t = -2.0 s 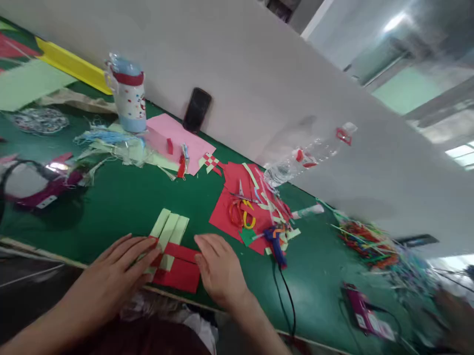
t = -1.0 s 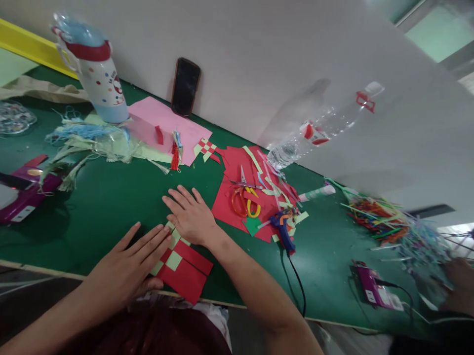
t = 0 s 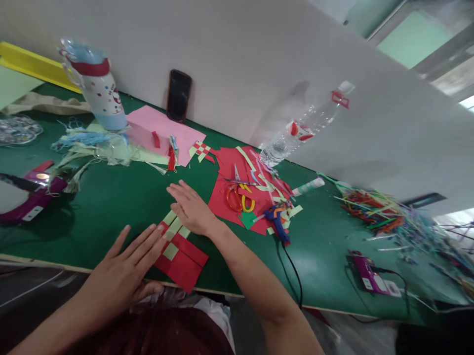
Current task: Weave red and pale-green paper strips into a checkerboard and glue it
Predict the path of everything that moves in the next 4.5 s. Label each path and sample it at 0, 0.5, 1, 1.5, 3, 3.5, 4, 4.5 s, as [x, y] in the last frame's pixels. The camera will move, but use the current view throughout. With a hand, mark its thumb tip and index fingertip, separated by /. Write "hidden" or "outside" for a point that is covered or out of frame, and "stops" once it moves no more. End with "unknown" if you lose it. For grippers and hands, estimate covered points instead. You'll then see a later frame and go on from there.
red and pale-green woven paper strips: [176, 246] [174, 245] [175, 245] [176, 245] [179, 241] [181, 239] stops
left hand: [165, 283]/[170, 239] [154, 279]/[159, 238] [159, 285]/[165, 241] [157, 275]/[165, 235] [159, 273]/[168, 261] [178, 258]/[175, 256] [165, 254]/[173, 248] [164, 257]/[169, 254]
right hand: [171, 204]/[167, 189] [180, 271]/[174, 246] [189, 281]/[183, 254] [191, 264]/[186, 238] [198, 259]/[190, 258] [210, 247]/[199, 244] [202, 260]/[204, 250] [205, 255]/[203, 242]

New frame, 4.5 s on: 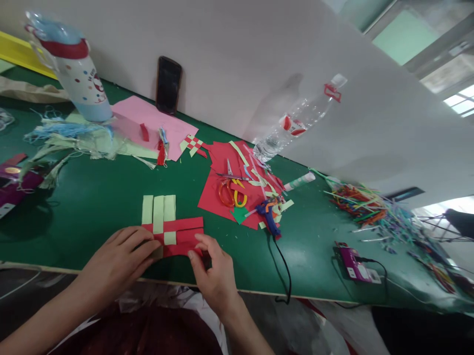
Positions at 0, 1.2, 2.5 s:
left hand: [152, 253]/[159, 250] [151, 258]/[165, 253] [158, 273]/[163, 230]
right hand: [194, 250]/[193, 237] [187, 258]/[186, 239] [179, 238]/[181, 218]

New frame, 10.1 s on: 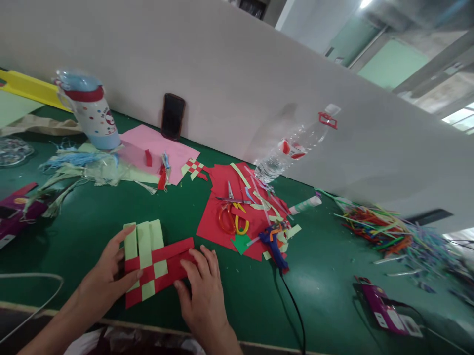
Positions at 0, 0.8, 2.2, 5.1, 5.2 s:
red and pale-green woven paper strips: [156, 261] [157, 264] [151, 255] hidden [178, 236]
left hand: [148, 262]/[131, 227] [145, 264]/[128, 227] [101, 227]/[113, 216] unknown
right hand: [181, 279]/[180, 263] [171, 299]/[169, 305] [174, 250]/[183, 257] [242, 192]/[239, 186] [225, 202]/[220, 194]

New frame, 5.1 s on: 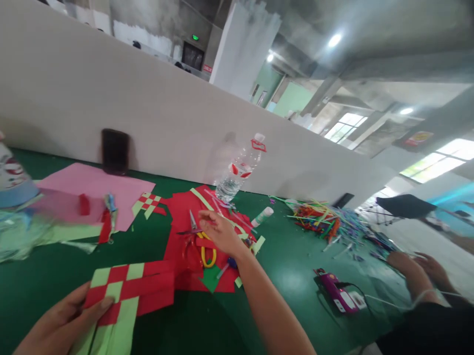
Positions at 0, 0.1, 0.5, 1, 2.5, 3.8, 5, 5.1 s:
red and pale-green woven paper strips: hidden [125, 304] [97, 332] outside [87, 342] [87, 341] [93, 336] [92, 337]
right hand: [200, 221]/[197, 214] [182, 239]/[178, 229] [134, 306]/[137, 272] [127, 327]/[132, 279] [163, 323]/[150, 316] [153, 312]/[139, 315] [137, 297]/[130, 298] [138, 298]/[130, 297]

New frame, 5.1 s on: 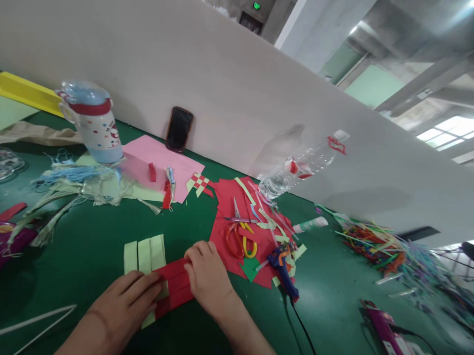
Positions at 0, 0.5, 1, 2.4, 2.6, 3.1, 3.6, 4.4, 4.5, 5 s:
red and pale-green woven paper strips: [159, 281] [160, 280] [159, 280] [163, 295] [162, 299] [161, 298] [161, 300] [159, 298] stops
left hand: [141, 292]/[161, 291] [144, 294]/[161, 290] [134, 304]/[154, 293] [125, 306]/[157, 294] [152, 299]/[159, 301] [146, 297]/[162, 286] [151, 290]/[159, 276] [128, 291]/[148, 285] [122, 294]/[141, 291] [98, 326]/[137, 315]
right hand: [189, 264]/[185, 261] [190, 266]/[185, 267] [191, 267]/[184, 265] [182, 320]/[178, 294] [189, 294]/[187, 281] [185, 269]/[181, 263] [182, 267]/[170, 267] [161, 302]/[162, 271] [164, 300]/[164, 269] outside/[154, 325]

